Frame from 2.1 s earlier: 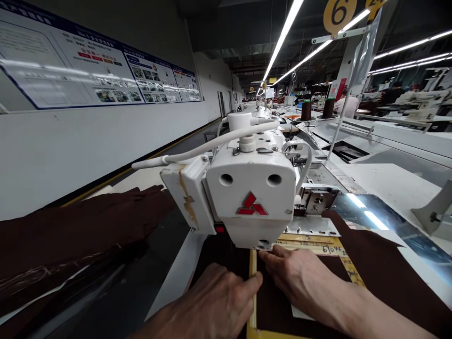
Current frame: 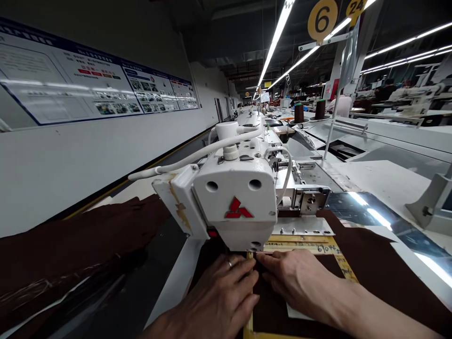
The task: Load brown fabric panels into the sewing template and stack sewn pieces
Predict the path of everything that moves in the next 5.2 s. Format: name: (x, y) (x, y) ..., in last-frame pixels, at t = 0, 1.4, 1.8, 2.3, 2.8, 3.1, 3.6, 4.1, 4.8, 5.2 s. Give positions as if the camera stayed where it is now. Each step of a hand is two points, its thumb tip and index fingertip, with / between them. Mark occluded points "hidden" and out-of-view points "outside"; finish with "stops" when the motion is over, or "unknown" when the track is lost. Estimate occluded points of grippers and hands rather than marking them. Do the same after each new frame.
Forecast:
brown fabric panel with white label: (277, 303) (291, 280) (290, 274) (299, 270) (299, 274) (299, 273) (299, 274) (294, 273) (284, 275) (275, 274)
yellow sewing template frame: (300, 287) (303, 290) (299, 288) (302, 283) (301, 288) (301, 287) (299, 287) (295, 286) (277, 286) (266, 287)
left hand: (254, 296)/(264, 279) (269, 307)/(263, 268) (274, 311)/(273, 274) (288, 333)/(286, 279) outside/(293, 293) outside/(292, 294) outside/(293, 295) outside/(288, 295) outside/(282, 280) outside/(278, 280)
right hand: (270, 273)/(259, 262) (308, 271)/(298, 262) (321, 276)/(307, 262) (323, 268)/(317, 262) (328, 283)/(319, 262) (326, 286)/(320, 261) (326, 288)/(319, 262) (320, 286)/(313, 262) (309, 287)/(299, 266) (301, 284)/(290, 276)

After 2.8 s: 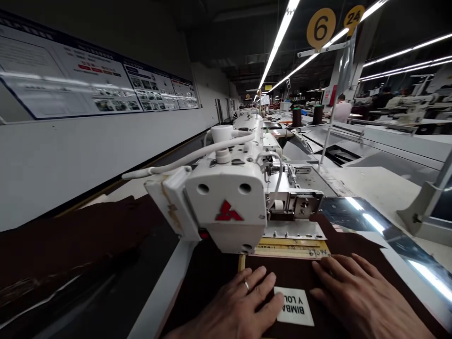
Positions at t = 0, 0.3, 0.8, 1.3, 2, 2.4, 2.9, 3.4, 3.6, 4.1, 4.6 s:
brown fabric panel with white label: (290, 278) (289, 277) (289, 278) (285, 277) (274, 279) (266, 278) (245, 284) (231, 284) (222, 284) (210, 286) (208, 282)
yellow sewing template frame: (291, 292) (291, 291) (289, 291) (284, 290) (267, 290) (255, 291) (238, 291) (226, 291) (218, 291) (206, 293) (206, 287)
left hand: outside/(283, 297) outside/(282, 298) outside/(282, 299) outside/(277, 299) outside/(272, 284) outside/(268, 283) outside/(264, 283) outside/(259, 283) outside/(256, 283) outside/(248, 276) (237, 305)/(252, 274)
right hand: (317, 288)/(309, 266) (315, 291)/(311, 265) (316, 292)/(310, 266) (310, 290)/(304, 266) (297, 291)/(290, 270) (290, 288)/(279, 280) (277, 289)/(265, 279) (264, 290)/(258, 281) (266, 296)/(256, 284) (255, 313)/(248, 298) (256, 311)/(251, 300)

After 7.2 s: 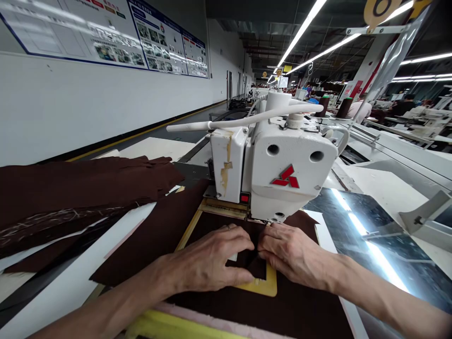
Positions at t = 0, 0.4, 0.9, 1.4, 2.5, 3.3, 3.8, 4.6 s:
brown fabric panel with white label: (219, 250) (218, 248) (220, 245) (223, 248) (223, 247) (220, 249) (224, 240) (226, 236)
left hand: (249, 275)/(257, 254) (253, 256)/(253, 260) (255, 259)/(262, 265) (254, 285)/(268, 279) (255, 300)/(272, 284) (241, 298)/(258, 280) (252, 266)/(267, 256) (255, 257)/(270, 237)
right hand: (262, 254)/(262, 257) (262, 253)/(262, 258) (272, 258)/(265, 260) (284, 281)/(262, 271) (275, 290)/(273, 289) (268, 286)/(271, 291) (267, 273)/(272, 284) (262, 269)/(271, 280)

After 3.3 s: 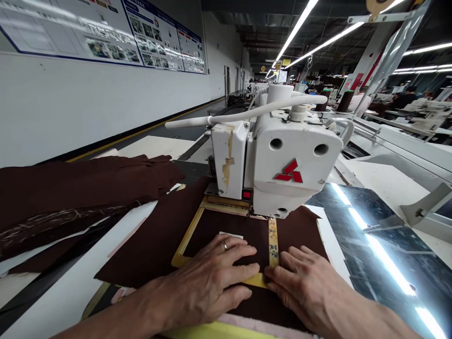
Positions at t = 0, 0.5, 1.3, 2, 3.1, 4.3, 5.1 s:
brown fabric panel with white label: (222, 245) (227, 236) (229, 232) (228, 233) (227, 233) (228, 225) (233, 212)
yellow sewing template frame: (230, 237) (231, 236) (232, 236) (231, 237) (231, 237) (234, 221) (241, 204)
left hand: (245, 292)/(261, 274) (255, 261)/(270, 251) (257, 253)/(272, 232) (259, 250)/(274, 234) (258, 247)/(272, 236) (259, 242)/(271, 235) (252, 231)/(265, 220)
right hand: (272, 280)/(275, 285) (270, 268)/(276, 278) (266, 263)/(274, 274) (267, 267)/(275, 277) (260, 272)/(275, 277) (272, 252)/(269, 253) (280, 242)/(273, 239)

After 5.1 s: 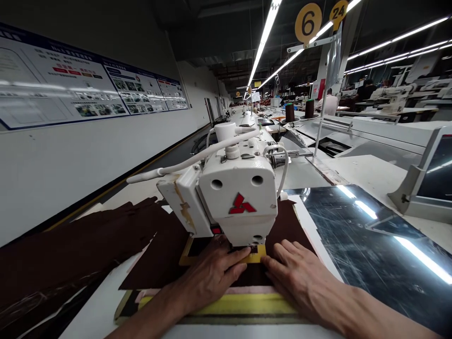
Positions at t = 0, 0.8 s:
left hand: (242, 266)/(253, 250) (215, 278)/(223, 256)
right hand: (273, 272)/(266, 270) (281, 277)/(285, 286)

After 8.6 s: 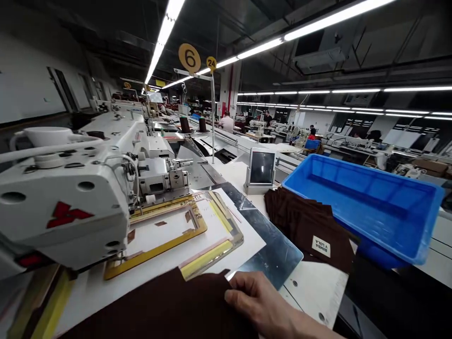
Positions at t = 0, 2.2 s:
plain brown fabric panel: (173, 311) (168, 270)
right hand: (227, 300)/(241, 310) (210, 210)/(214, 215)

